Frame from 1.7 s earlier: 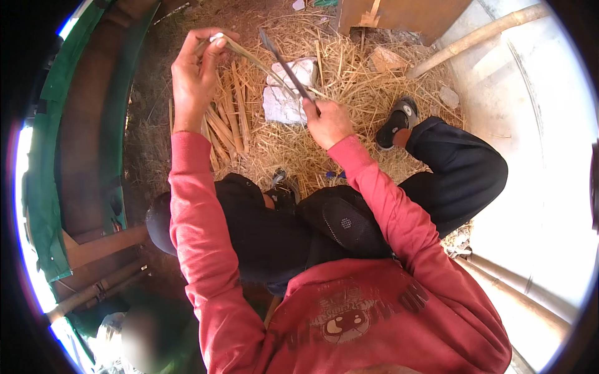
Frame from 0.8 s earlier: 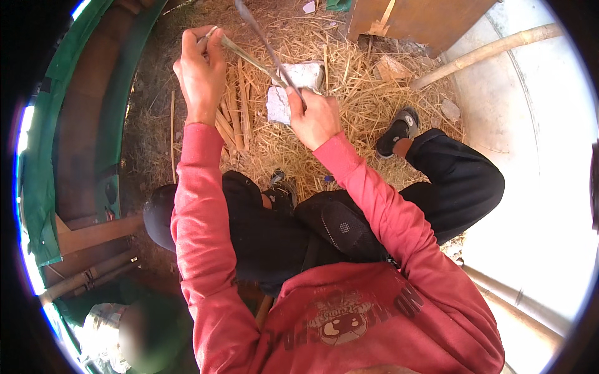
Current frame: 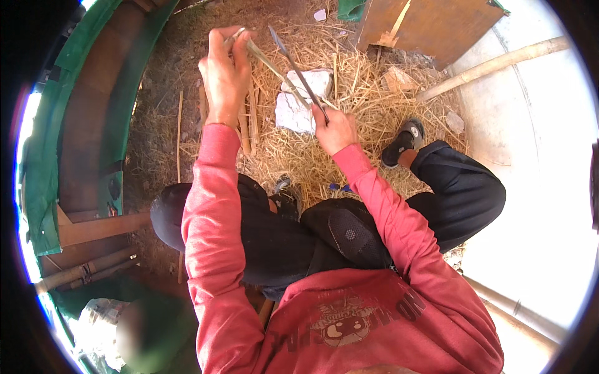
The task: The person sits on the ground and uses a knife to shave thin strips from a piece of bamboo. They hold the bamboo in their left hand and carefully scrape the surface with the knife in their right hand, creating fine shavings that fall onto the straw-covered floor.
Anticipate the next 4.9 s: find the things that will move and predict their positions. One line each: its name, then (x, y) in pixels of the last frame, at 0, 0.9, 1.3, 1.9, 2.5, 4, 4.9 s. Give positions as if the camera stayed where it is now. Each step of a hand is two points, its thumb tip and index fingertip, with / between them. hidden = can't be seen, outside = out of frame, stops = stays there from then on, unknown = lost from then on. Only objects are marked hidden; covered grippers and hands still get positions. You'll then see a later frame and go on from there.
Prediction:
large dark machete: (298, 73) (288, 58) (288, 62) (305, 51) (294, 79) hidden (326, 159)
narrow greenish bamboo strip: (275, 70) (264, 66) (269, 68) (287, 68) (282, 64) (254, 80) (335, 79)
left hand: (245, 35)/(240, 34) (233, 36)/(230, 31) (242, 35)/(237, 25) (264, 32)/(265, 22) (255, 28)/(260, 20) (225, 50)/(225, 55) (164, 67)/(167, 63)
right hand: (313, 108)/(320, 117) (304, 102)/(307, 112) (308, 100)/(311, 109) (305, 103)/(310, 111) (312, 111)/(315, 120) (306, 140)/(289, 145) (358, 135)/(364, 132)

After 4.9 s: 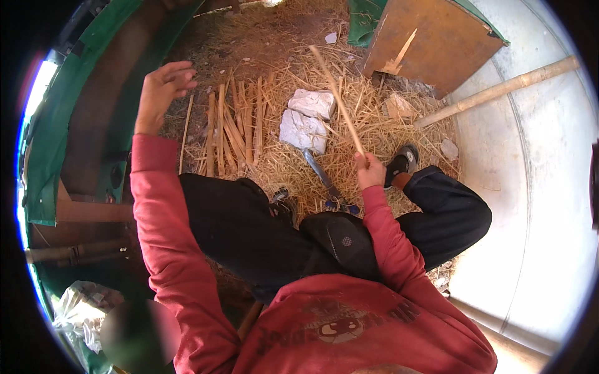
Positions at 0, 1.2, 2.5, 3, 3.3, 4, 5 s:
narrow greenish bamboo strip: (338, 101) (358, 129) stops
wide pale bamboo strip: (221, 129) (221, 129) (221, 134) (219, 101) (258, 90) (229, 96) (253, 68)
left hand: (188, 68)/(190, 65) (255, 160)/(249, 161) (231, 178)/(226, 180) (235, 172)/(234, 166) (256, 176)/(257, 170) (214, 76)/(215, 62) (239, 33)/(238, 28)
right hand: (355, 154)/(360, 152) (358, 170)/(359, 178) (351, 182)/(355, 186) (303, 163)/(309, 158) (255, 131)/(257, 117) (270, 149)/(277, 144) (351, 211)/(354, 208)

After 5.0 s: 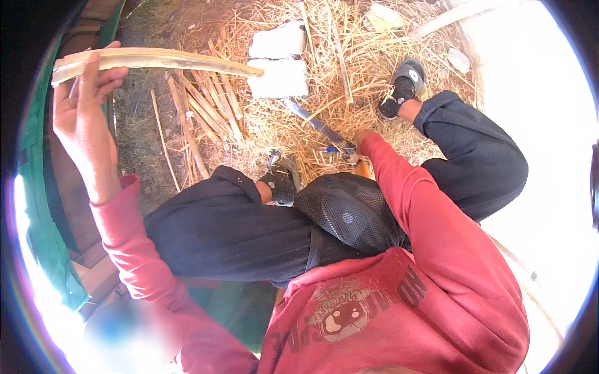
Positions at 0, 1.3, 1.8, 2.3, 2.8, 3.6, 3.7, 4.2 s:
wide pale bamboo strip: (159, 60) (174, 42) (225, 82) (209, 100) (241, 101) (243, 99) (243, 100) (244, 95)
blue utility knife: (339, 151) (349, 91) (280, 80) (222, 98) (229, 127) (233, 127) (235, 131) (229, 113)
left hand: (95, 59)/(98, 50) (69, 84)/(77, 72) (186, 92)/(164, 81) (175, 119)/(164, 112) (195, 136)/(183, 123) (200, 135)/(189, 125) (201, 135)/(190, 125) (196, 122)/(187, 115)
right hand: (358, 150)/(361, 145) (396, 99)/(370, 85) (285, 101)/(280, 99) (236, 120)/(245, 88) (245, 149)/(247, 125) (244, 147)/(248, 120) (246, 148)/(250, 121) (244, 126)/(250, 109)

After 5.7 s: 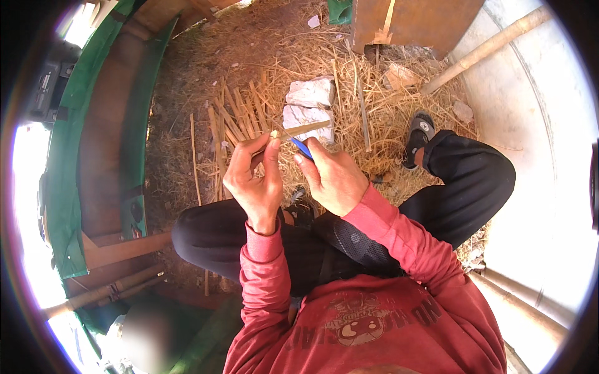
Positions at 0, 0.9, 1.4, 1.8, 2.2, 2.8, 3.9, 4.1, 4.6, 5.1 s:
wide pale bamboo strip: (302, 129) (296, 129) (289, 132) (293, 132) (294, 131) (270, 137) (305, 130) (286, 135) stops
blue utility knife: (299, 146) (290, 150) (280, 145) (300, 145) (286, 152) (308, 153) (304, 152) (312, 144) stops
left hand: (271, 143)/(266, 138) (259, 145)/(255, 137) (247, 150)/(245, 139) (252, 146)/(250, 138) (259, 151)/(257, 141) (233, 146)/(229, 138) (262, 141)/(258, 134) (238, 145)/(231, 137) (249, 144)/(242, 136) (251, 145)/(246, 138)
right hand: (304, 159)/(310, 152) (291, 163)/(301, 156) (285, 156)/(294, 147) (301, 154)/(310, 150) (285, 164)/(294, 155) (306, 163)/(318, 163) (305, 162)/(311, 154) (311, 155)/(314, 148) (317, 153)/(321, 149) (312, 149)/(320, 147)

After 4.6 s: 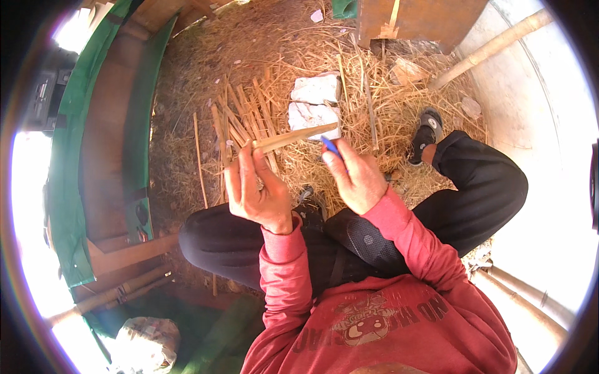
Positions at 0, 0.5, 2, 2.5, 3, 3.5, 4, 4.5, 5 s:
wide pale bamboo strip: (295, 137) (298, 140) (295, 138) (293, 138) (297, 131) (285, 132) (279, 141) (286, 147) (295, 135)
blue utility knife: (328, 144) (323, 144) (297, 151) (296, 144) (336, 136) (349, 132) (387, 115) (324, 143) (298, 146)
left hand: (255, 151)/(247, 142) (258, 151)/(251, 144) (254, 152)/(249, 143) (250, 151)/(245, 143) (252, 149)/(245, 139) (228, 156)/(222, 149) (234, 149)/(228, 144) (251, 148)/(246, 140) (257, 149)/(250, 140)
right hand: (327, 157)/(330, 152) (320, 151)/(328, 148) (296, 159)/(308, 162) (302, 151)/(310, 147) (332, 142)/(341, 139) (340, 132)/(346, 132) (377, 102)/(375, 112) (328, 157)/(328, 144) (303, 163)/(307, 153)

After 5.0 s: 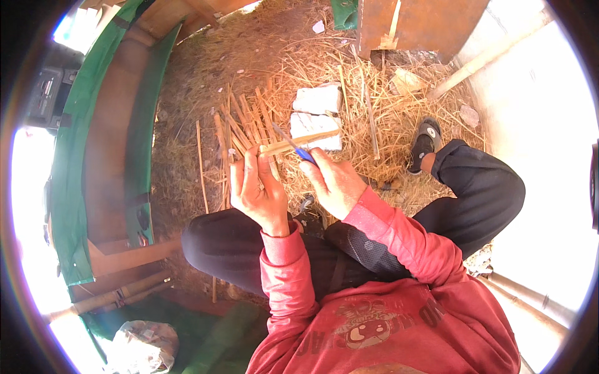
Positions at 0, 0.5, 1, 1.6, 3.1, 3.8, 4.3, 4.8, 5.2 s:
blue utility knife: (301, 152) (289, 158) (287, 158) (297, 159) (340, 146) (330, 148) (299, 151) (341, 156) (299, 157)
right hand: (306, 168)/(310, 159) (293, 170)/(301, 159) (292, 168)/(300, 160) (298, 172)/(306, 166) (331, 157)/(339, 154) (328, 161)/(332, 160) (302, 159)/(312, 157) (338, 159)/(347, 160) (300, 169)/(310, 163)

